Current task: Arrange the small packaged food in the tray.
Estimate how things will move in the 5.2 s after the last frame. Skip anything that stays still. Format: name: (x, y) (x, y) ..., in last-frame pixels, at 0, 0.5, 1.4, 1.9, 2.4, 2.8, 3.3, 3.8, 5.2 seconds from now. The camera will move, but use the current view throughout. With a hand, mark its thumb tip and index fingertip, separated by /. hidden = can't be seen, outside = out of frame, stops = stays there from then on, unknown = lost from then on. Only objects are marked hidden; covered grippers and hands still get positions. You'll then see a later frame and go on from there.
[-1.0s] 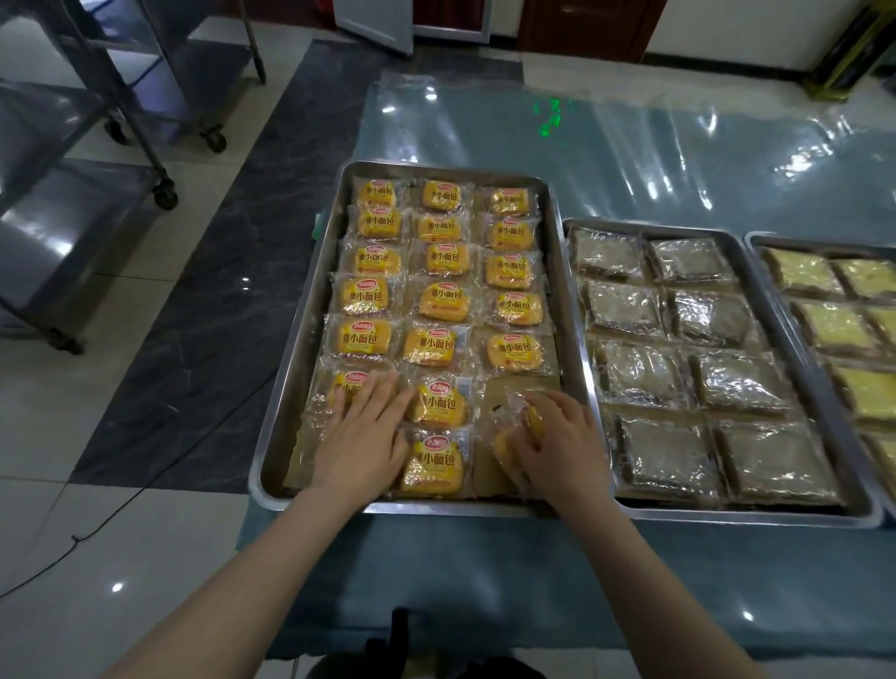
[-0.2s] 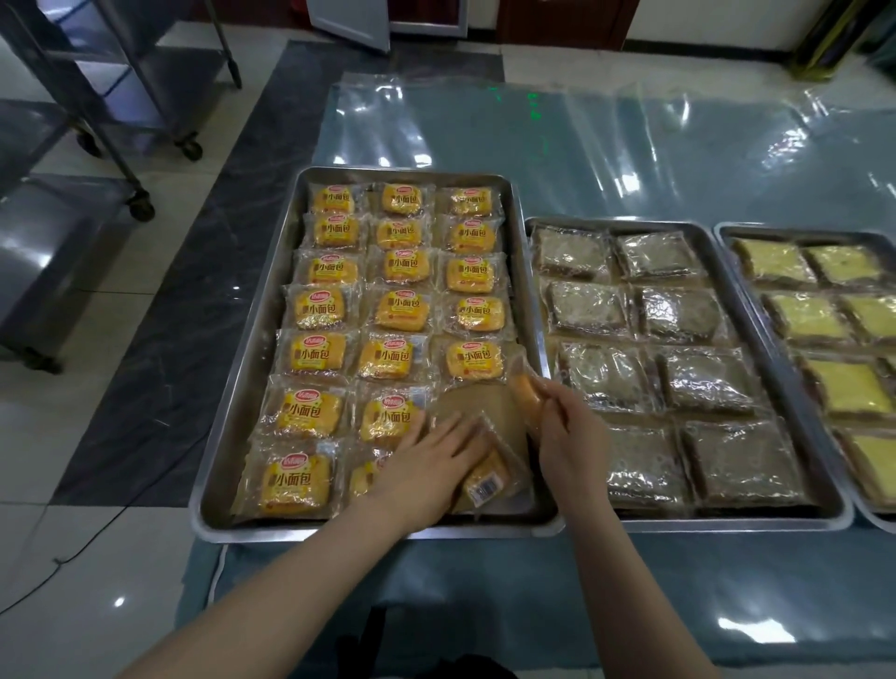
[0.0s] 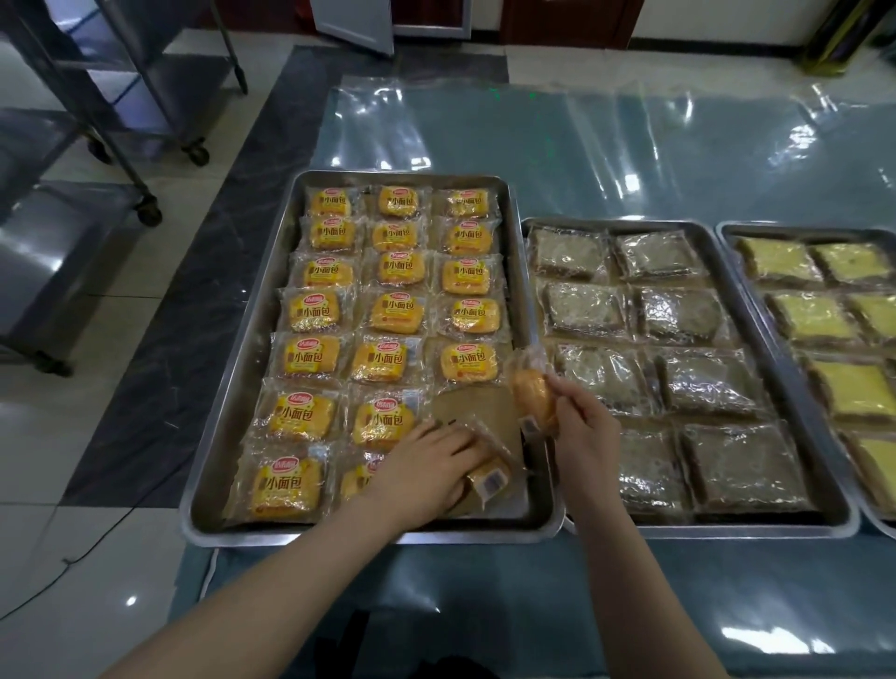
small yellow bread packet in clear wrapper: (531, 393) (470, 395) (481, 406) stops
small yellow bread packet in clear wrapper: (486, 470) (381, 416) (439, 412) (451, 472) (469, 481) stops
left hand: (465, 470)/(496, 442) (350, 422)/(368, 409) (379, 457)/(376, 431) (420, 462)/(430, 458) (407, 456)/(414, 435) (400, 443)/(403, 403) (419, 450)/(409, 396) (421, 434)/(409, 378) (428, 347)/(415, 304)
right hand: (561, 399)/(541, 374) (497, 413)/(463, 394) (432, 452)/(441, 427) (470, 463)/(477, 411) (488, 467)/(478, 439) (466, 448)/(478, 412) (438, 447)/(443, 393) (440, 411)/(449, 360) (436, 350)/(436, 310)

